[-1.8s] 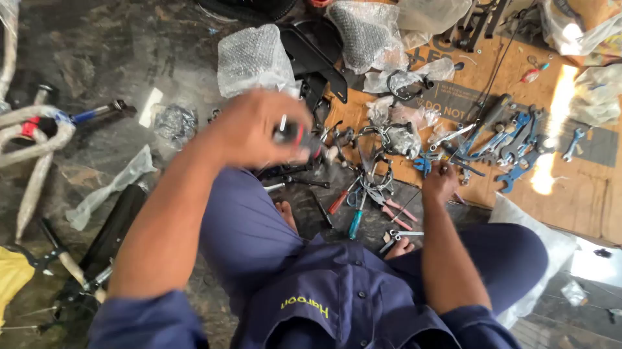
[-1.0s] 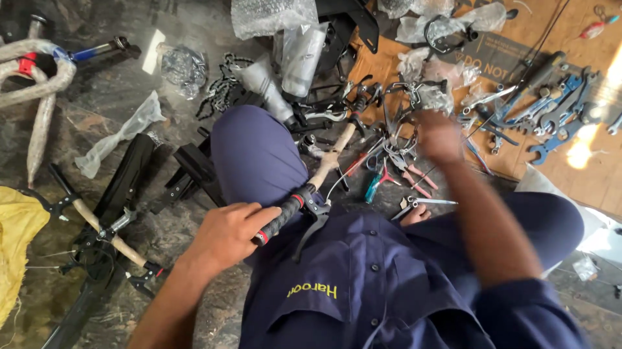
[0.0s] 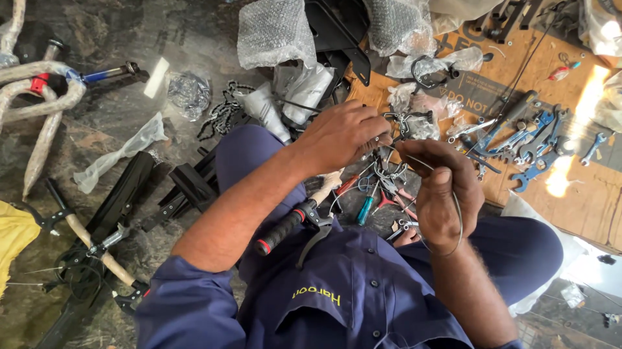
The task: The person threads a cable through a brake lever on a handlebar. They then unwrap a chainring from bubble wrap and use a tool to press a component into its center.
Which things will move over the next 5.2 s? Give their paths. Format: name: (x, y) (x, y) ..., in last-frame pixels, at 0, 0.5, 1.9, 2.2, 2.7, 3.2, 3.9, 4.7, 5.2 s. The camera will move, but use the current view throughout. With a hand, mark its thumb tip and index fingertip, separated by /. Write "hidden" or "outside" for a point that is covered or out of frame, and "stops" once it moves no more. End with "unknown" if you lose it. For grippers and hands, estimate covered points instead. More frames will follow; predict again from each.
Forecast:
handlebar with black-red grips and brake levers: (331, 180) (331, 180) (331, 180) (331, 180) (331, 180) (331, 180) (331, 180) (360, 174) (393, 167)
thin silver brake cable: (455, 199) (454, 198) (518, 165) (415, 203) (396, 185) (411, 153) (404, 175) (381, 180) (388, 184)
black cable housing: (520, 70) (520, 70) (536, 104) (526, 127) (468, 110) (412, 135) (378, 147) (407, 124) (411, 145)
left hand: (390, 144)/(382, 132) (386, 147)/(385, 133) (428, 183)/(457, 168) (422, 198)/(419, 210) (401, 160)/(394, 155) (370, 167)/(367, 152) (381, 134)/(374, 128) (402, 137)/(402, 137) (403, 152)/(411, 138)
right hand: (446, 174)/(433, 145) (436, 176)/(424, 149) (504, 121)/(496, 121) (569, 95)/(557, 105) (505, 95)/(504, 97) (404, 118)/(405, 122) (357, 172)/(354, 175) (337, 256)/(323, 246) (383, 194)/(393, 179)

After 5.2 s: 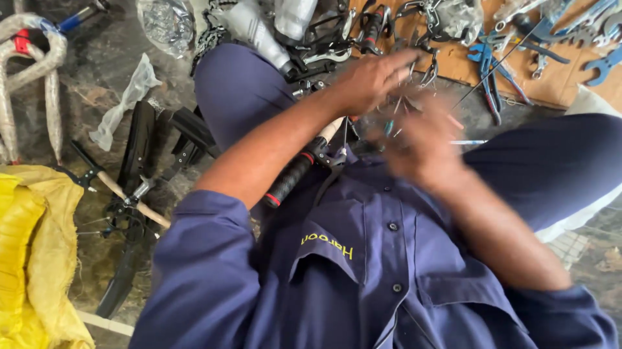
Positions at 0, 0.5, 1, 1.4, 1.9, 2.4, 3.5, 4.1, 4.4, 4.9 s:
handlebar with black-red grips and brake levers: (335, 123) (335, 123) (335, 123) (335, 123) (335, 123) (335, 123) (364, 70) outside outside (339, 73)
thin silver brake cable: (346, 134) (321, 132) (295, 131) (272, 130) (366, 108) (362, 111) hidden (536, 116) hidden hidden
black cable housing: (408, 63) (365, 143) (364, 140) (363, 138) (361, 135) (361, 137) (374, 100) (454, 76) (427, 54) (404, 39)
left hand: (405, 74)/(415, 53) (354, 130)/(353, 118) (356, 132)/(370, 110) (348, 108)/(348, 78) (343, 112)/(343, 109) (362, 113)/(366, 98) (354, 120)/(347, 87) (368, 21)/(364, 5) outside (229, 140)/(207, 130)
right hand: (373, 134)/(381, 114) (398, 133)/(393, 121) (358, 127)/(354, 109) (356, 122)/(357, 105) (395, 106)/(394, 101) (374, 118)/(364, 117) (370, 48)/(368, 47) outside outside (337, 79)/(319, 61)

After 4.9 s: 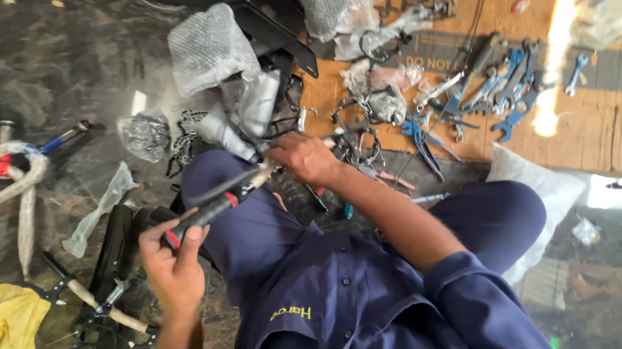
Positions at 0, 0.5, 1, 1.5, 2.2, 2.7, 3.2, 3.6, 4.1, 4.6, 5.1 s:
handlebar with black-red grips and brake levers: (287, 161) (278, 150) (284, 157) (286, 144) (273, 138) (267, 170) stops
black cable housing: (335, 129) (320, 120) hidden hidden hidden hidden hidden hidden hidden hidden hidden
thin silver brake cable: hidden hidden hidden (408, 109) (400, 99) (317, 187) (348, 188) (335, 183) (366, 173) (344, 194) (328, 193)
black cable housing: (465, 58) (465, 58) (465, 58) (436, 64) (422, 56) (378, 85) (311, 130) stops
left hand: (197, 230)/(176, 224) (200, 230)/(179, 227) (213, 224)/(194, 223) (224, 216)/(210, 215) (253, 199)/(243, 194) (308, 189)/(306, 173) (281, 217)/(281, 206) (291, 215)/(288, 208) (290, 219)/(290, 211) (299, 221)/(303, 211) (290, 225)/(292, 216)
right hand: (290, 162)/(272, 151) (415, 149)/(422, 150) (383, 137)/(385, 135) (369, 151)/(377, 130) (369, 125)/(369, 123) (319, 189)/(319, 171) (369, 189)/(366, 191) (357, 181)/(353, 185) (367, 173)/(360, 165) (347, 208)/(345, 195) (358, 180)/(353, 181)

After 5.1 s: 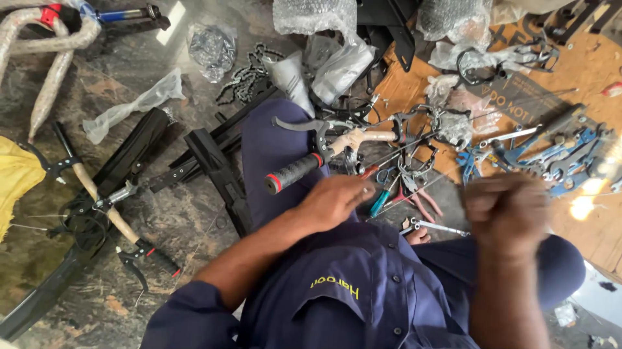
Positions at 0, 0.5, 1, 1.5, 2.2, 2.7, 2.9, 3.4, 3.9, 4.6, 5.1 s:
handlebar with black-red grips and brake levers: (354, 138) (359, 137) (412, 107) (414, 115) (421, 110) (426, 113) (427, 110) (427, 109) (431, 108) (429, 92) (429, 89)
thin silver brake cable: (428, 184) (411, 183) (476, 225) (525, 253) (526, 259) (501, 245) (498, 238) (427, 174) (406, 171) (391, 147) (396, 140)
left hand: (371, 196)/(375, 190) (355, 185)/(360, 183) (388, 156)/(354, 107) (454, 116)/(422, 47) (465, 89)/(429, 46) (468, 94)/(437, 47) (470, 90)/(437, 42) (472, 83)/(438, 44) (475, 48)/(441, 19) (473, 28)/outside (473, 22)/outside
right hand: (471, 186)/(457, 184) (314, 133)/(314, 107) (409, 99)/(423, 89) (502, 164)/(498, 139) (481, 161)/(497, 173) (458, 151)/(466, 157) (457, 139)/(459, 142) (413, 140)/(421, 126) (417, 140)/(417, 137) (411, 131)/(423, 118) (407, 127)/(427, 112)

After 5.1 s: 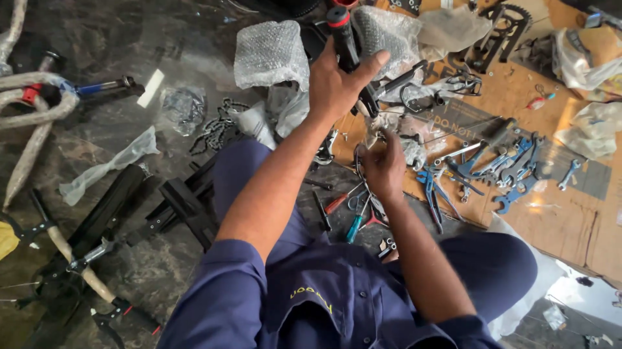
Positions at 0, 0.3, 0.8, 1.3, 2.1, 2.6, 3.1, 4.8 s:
handlebar with black-red grips and brake levers: (375, 118) (373, 117) (376, 116) (378, 121) (379, 128) (387, 130) (389, 133) (325, 96)
thin silver brake cable: (358, 165) (388, 164) (367, 161) (374, 162) (372, 167) (371, 167) (385, 167) (383, 157)
left hand: (384, 63)/(360, 42) (381, 61)/(356, 39) (382, 62)/(359, 45) (387, 71)/(365, 48) (393, 81)/(374, 58) (404, 89)/(387, 64) (407, 87)/(383, 68) (321, 63)/(318, 57)
right hand: (364, 153)/(379, 137) (359, 171)/(360, 167) (365, 133)/(371, 124) (362, 169)/(380, 149) (395, 155)/(390, 145) (399, 130)/(403, 134) (401, 132)/(403, 128) (363, 218)/(362, 212)

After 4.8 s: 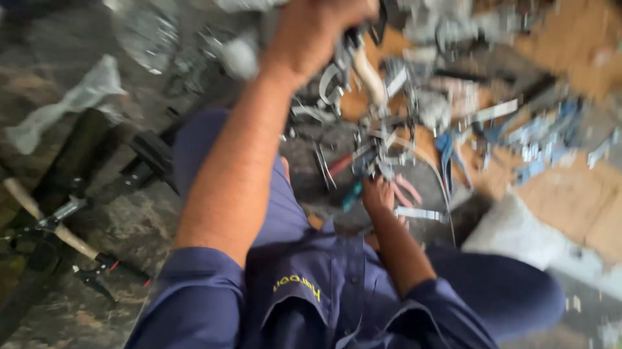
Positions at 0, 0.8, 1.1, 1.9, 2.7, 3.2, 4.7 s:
handlebar with black-red grips and brake levers: (362, 63) (362, 90) (367, 90) (375, 92) (377, 97) (381, 88) (385, 78)
thin silver brake cable: (423, 157) (365, 161) (362, 160) (386, 169) (410, 172) (400, 174) (419, 193)
red Y-shaped hex wrench: hidden (394, 161) (389, 150) (396, 121) hidden hidden (375, 229)
left hand: (365, 15)/(361, 4) (399, 56)/(408, 33) (404, 57)/(415, 35) (419, 30)/(412, 25) (409, 24)/(392, 19) (414, 24)/outside (412, 47)/outside
right hand: (368, 190)/(368, 183) (370, 127)/(370, 109) (368, 120)/(368, 105) (399, 107)/(399, 91) (365, 137)/(363, 133) (362, 166)/(371, 149) (380, 110)/(374, 104)

